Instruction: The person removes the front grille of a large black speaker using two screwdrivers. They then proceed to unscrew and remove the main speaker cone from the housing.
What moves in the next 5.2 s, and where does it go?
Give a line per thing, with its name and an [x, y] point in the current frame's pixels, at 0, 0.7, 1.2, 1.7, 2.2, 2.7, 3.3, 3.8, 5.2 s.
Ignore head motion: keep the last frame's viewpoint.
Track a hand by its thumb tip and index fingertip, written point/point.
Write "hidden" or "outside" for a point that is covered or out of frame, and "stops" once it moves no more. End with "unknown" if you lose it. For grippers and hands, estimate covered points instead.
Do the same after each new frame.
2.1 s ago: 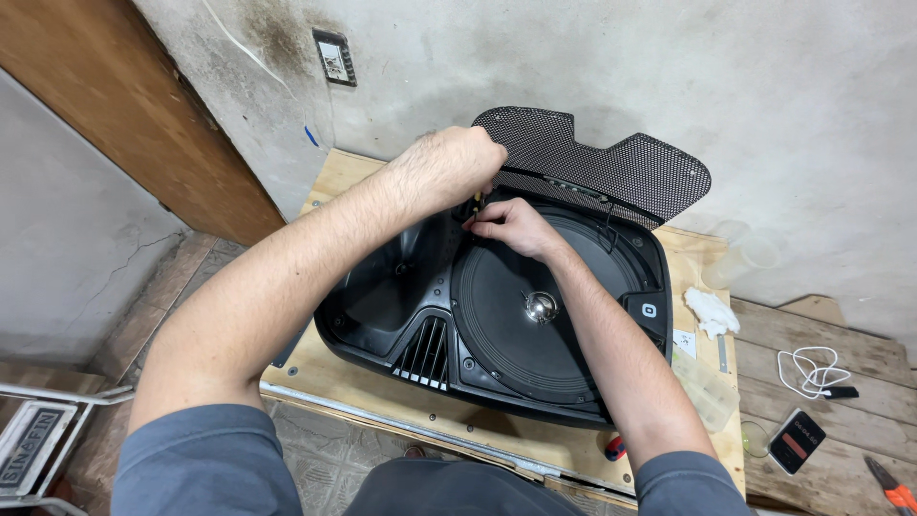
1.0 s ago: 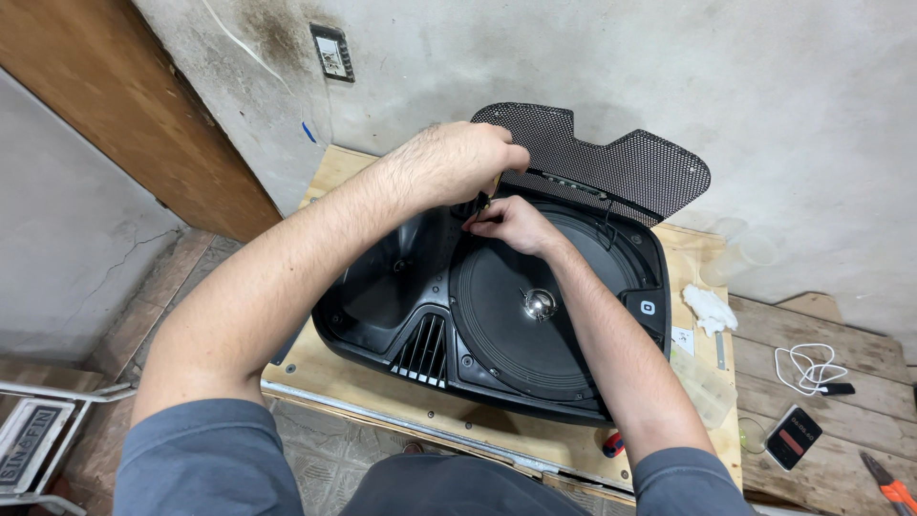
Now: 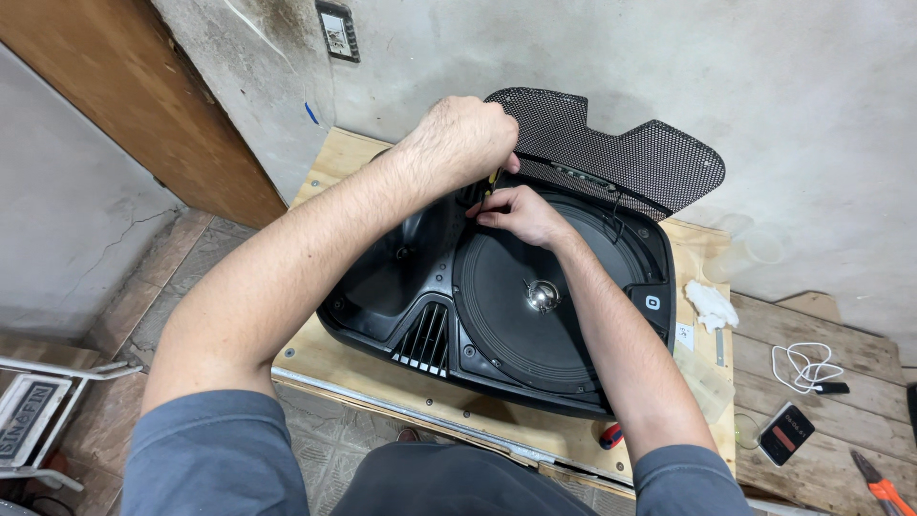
yellow and black screwdriver: [489, 185] [489, 185] [485, 187] [483, 197] [487, 195] [491, 193] [544, 223] [558, 210] [534, 259]
left hand: [512, 161]/[494, 148] [523, 159]/[487, 147] [496, 170]/[508, 160] [514, 181]/[513, 159] [507, 165]/[497, 154] [515, 172]/[489, 143] [570, 215]/[551, 186] [545, 212]/[541, 192] [532, 261]/[523, 243]
right hand: [473, 222]/[466, 216] [475, 220]/[468, 214] [475, 221]/[470, 218] [475, 220]/[470, 218] [472, 230]/[475, 216] [479, 229]/[482, 220] [520, 256]/[535, 250] [576, 220]/[577, 219] [548, 263]/[554, 264]

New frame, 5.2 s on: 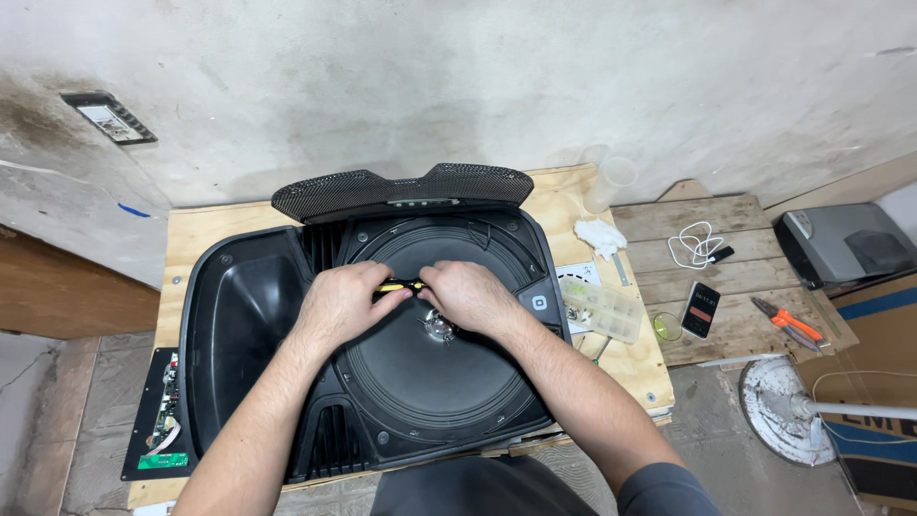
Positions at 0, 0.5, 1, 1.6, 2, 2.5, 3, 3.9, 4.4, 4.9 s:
yellow and black screwdriver: [413, 285] [412, 287] [416, 265] [374, 239] [370, 240] [380, 239] [366, 245] stops
bunch of small screws: [441, 334] [441, 334] [441, 334] [441, 334] [441, 334] [429, 325] [423, 324] [426, 318] [413, 303] [412, 304]
left hand: [404, 296]/[391, 281] [407, 297]/[393, 281] [404, 275]/[393, 262] [362, 257]/[350, 241] [359, 264]/[345, 245] [373, 260]/[360, 250] [415, 298]/[417, 296] [432, 284]/[436, 286] [421, 269]/[429, 289] [419, 272]/[429, 288]
right hand: [420, 292]/[428, 288] [424, 297]/[432, 290] [422, 276]/[430, 267] [427, 253]/[433, 242] [433, 288]/[434, 280] [437, 310]/[429, 317] [433, 319]/[433, 324] [456, 336]/[445, 331] [446, 304]/[440, 300] [453, 315]/[448, 306]

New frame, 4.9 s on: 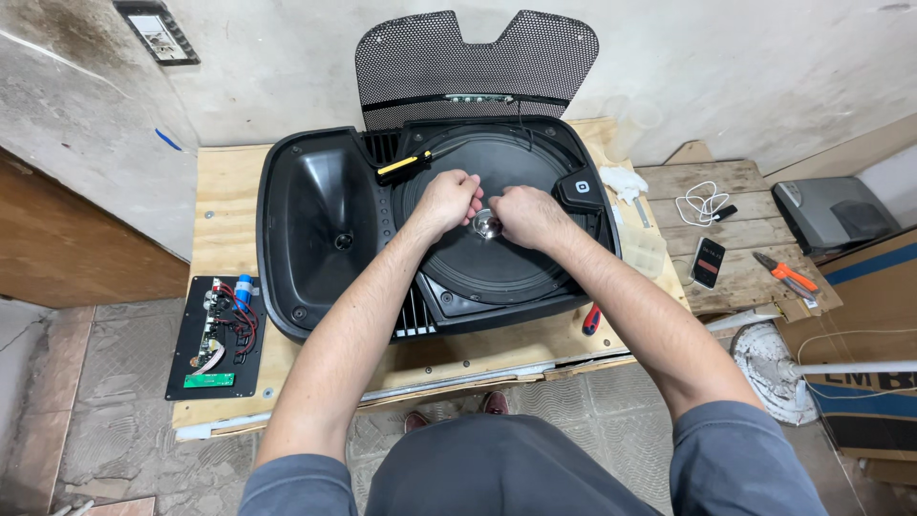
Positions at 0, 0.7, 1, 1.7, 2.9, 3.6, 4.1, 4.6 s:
bunch of small screws: [474, 204] [479, 205] [477, 205] [474, 204] [501, 213] [677, 229] [593, 259] [609, 252]
left hand: [475, 180]/[483, 198] [477, 182]/[485, 202] [476, 183]/[484, 203] [473, 171]/[478, 195] [503, 167]/[516, 196] [686, 199]/[695, 208] [595, 245]/[594, 247] [613, 237]/[610, 237]
right hand: [504, 226]/[500, 218] [513, 232]/[493, 203] [513, 233]/[497, 202] [486, 225]/[481, 218] [528, 205]/[529, 194] [697, 173]/[697, 174] [631, 243]/[629, 243] [635, 247]/[631, 248]

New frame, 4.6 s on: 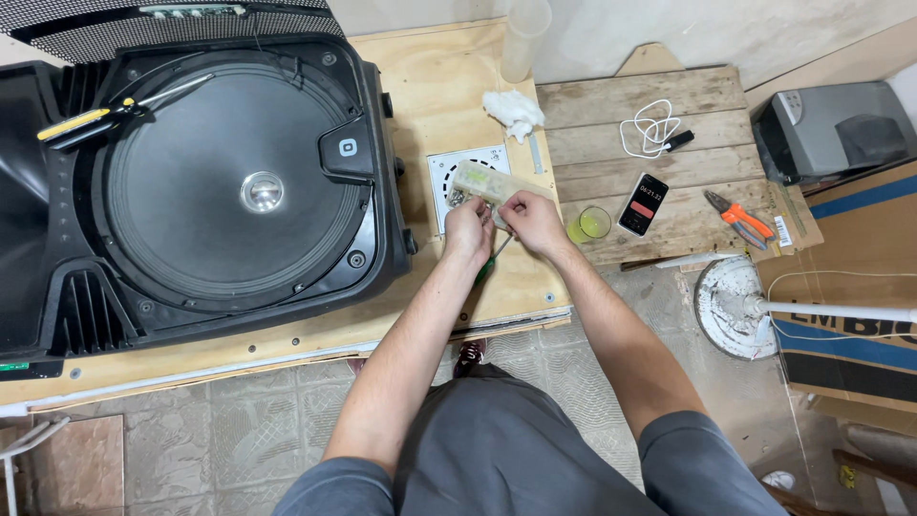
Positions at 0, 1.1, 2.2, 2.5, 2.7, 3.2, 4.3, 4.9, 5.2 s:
yellow and black screwdriver: [123, 106] [123, 106] [123, 106] [137, 107] [122, 112] [191, 199] [518, 272] [512, 268] [512, 268]
bunch of small screws: [483, 215] [483, 210] hidden hidden hidden hidden [455, 215] stops
left hand: [484, 197]/[484, 196] [476, 185]/[478, 188] [139, 152]/[109, 118] [108, 150]/[83, 117] [90, 150]/[77, 128] [164, 246]/[140, 213] [355, 266]/[342, 229] stops
right hand: [502, 214]/[500, 214] [497, 216]/[498, 215] [284, 233]/[282, 230] [261, 241]/[264, 239] [263, 236]/[273, 239] [253, 233]/[251, 215] [513, 271]/[532, 269] [464, 268]/[479, 263] [437, 282]/[458, 270]

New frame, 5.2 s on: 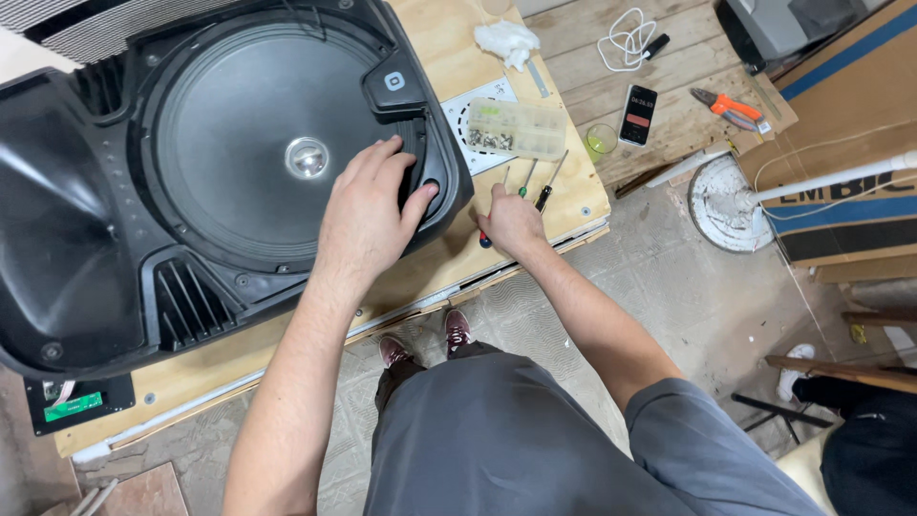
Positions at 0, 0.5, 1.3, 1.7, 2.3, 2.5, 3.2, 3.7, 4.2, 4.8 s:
red and blue screwdriver: [489, 222] [503, 160] [310, 278] [296, 288] [373, 307] [392, 306] [326, 232] [335, 244] [253, 325] outside
round black speaker cone: [307, 158] [307, 158] [307, 158] [307, 158] [307, 151] [307, 148] [288, 145] [299, 142] [244, 177] [69, 163]
left hand: [432, 186]/[410, 158] [308, 208]/[310, 189] [316, 230]/[327, 224] [313, 231]/[325, 223] [329, 265]/[321, 245] [317, 256]/[311, 253] [272, 265]/[273, 255] [201, 214]/[174, 220] [111, 252]/[82, 248] outside
right hand: [480, 219]/[496, 204] [509, 178]/[501, 147] [398, 267]/[395, 257] [391, 283]/[395, 271] [431, 302]/[403, 270] [439, 297]/[422, 271] [370, 218]/[361, 201] [382, 215]/[369, 211] [315, 268]/[303, 264] [78, 248]/[94, 233]

